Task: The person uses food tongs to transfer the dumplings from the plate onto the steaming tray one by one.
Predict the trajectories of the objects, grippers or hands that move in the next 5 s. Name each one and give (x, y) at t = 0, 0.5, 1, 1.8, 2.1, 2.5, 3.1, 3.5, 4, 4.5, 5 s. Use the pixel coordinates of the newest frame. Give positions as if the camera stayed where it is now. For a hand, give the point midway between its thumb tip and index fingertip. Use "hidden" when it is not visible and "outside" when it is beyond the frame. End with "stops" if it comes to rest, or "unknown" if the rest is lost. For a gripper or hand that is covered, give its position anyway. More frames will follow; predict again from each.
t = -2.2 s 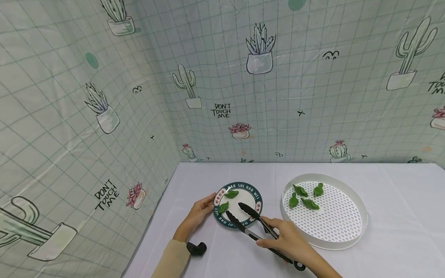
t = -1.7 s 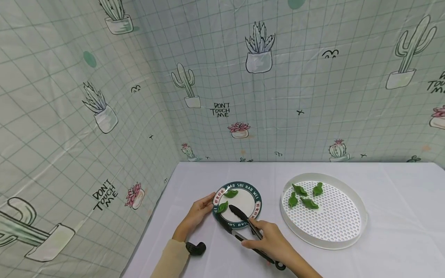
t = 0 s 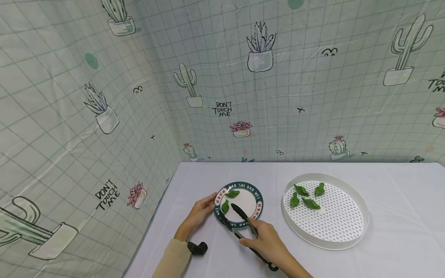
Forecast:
black and steel food tongs: (248, 236) (245, 235) (245, 236) (271, 239) (289, 240) (312, 242) (336, 246) (346, 244) (353, 237) (350, 232) (353, 230)
green dumpling: (225, 207) (225, 207) (225, 207) (238, 208) (254, 209) (277, 209) (295, 213) (298, 212) stops
right hand: (245, 227) (242, 227) (243, 227) (265, 232) (284, 236) (312, 237) (334, 239) (340, 235) (341, 229) (338, 226) (342, 222)

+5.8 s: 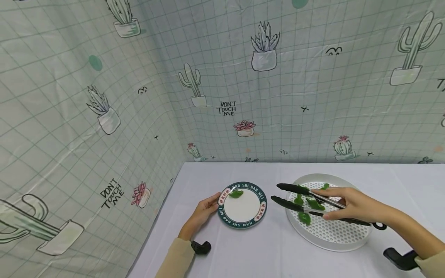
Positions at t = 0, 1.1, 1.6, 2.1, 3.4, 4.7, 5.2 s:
black and steel food tongs: (325, 208) (277, 190) (274, 190) (272, 191) (280, 192) (346, 212) (368, 217)
green dumpling: (236, 194) (236, 194) (236, 194) (237, 193) (240, 191) (294, 202) (311, 205)
right hand: (317, 202) (271, 187) (266, 188) (264, 190) (275, 189) (339, 207) (360, 211)

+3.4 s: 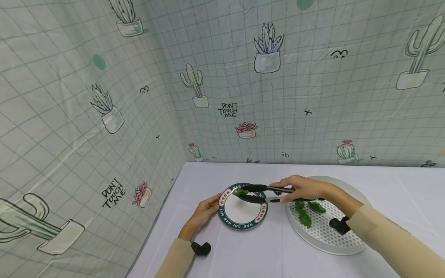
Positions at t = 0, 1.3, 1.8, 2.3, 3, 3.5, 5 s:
black and steel food tongs: (280, 195) (347, 217) (369, 223) (376, 224) (376, 226) (372, 219) (270, 223)
green dumpling: (241, 192) (294, 206) (312, 209) (319, 214) (320, 219) stops
right hand: (275, 192) (340, 212) (361, 217) (368, 219) (365, 220) (361, 210) (270, 212)

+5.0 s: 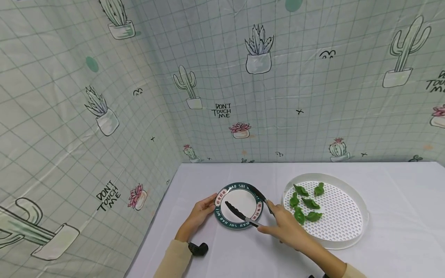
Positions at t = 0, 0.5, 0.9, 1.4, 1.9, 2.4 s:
black and steel food tongs: (264, 222) (260, 226) (256, 227) (255, 228) (251, 229) (251, 230)
right hand: (264, 211) (261, 216) (259, 219) (256, 222) (251, 224) (252, 222)

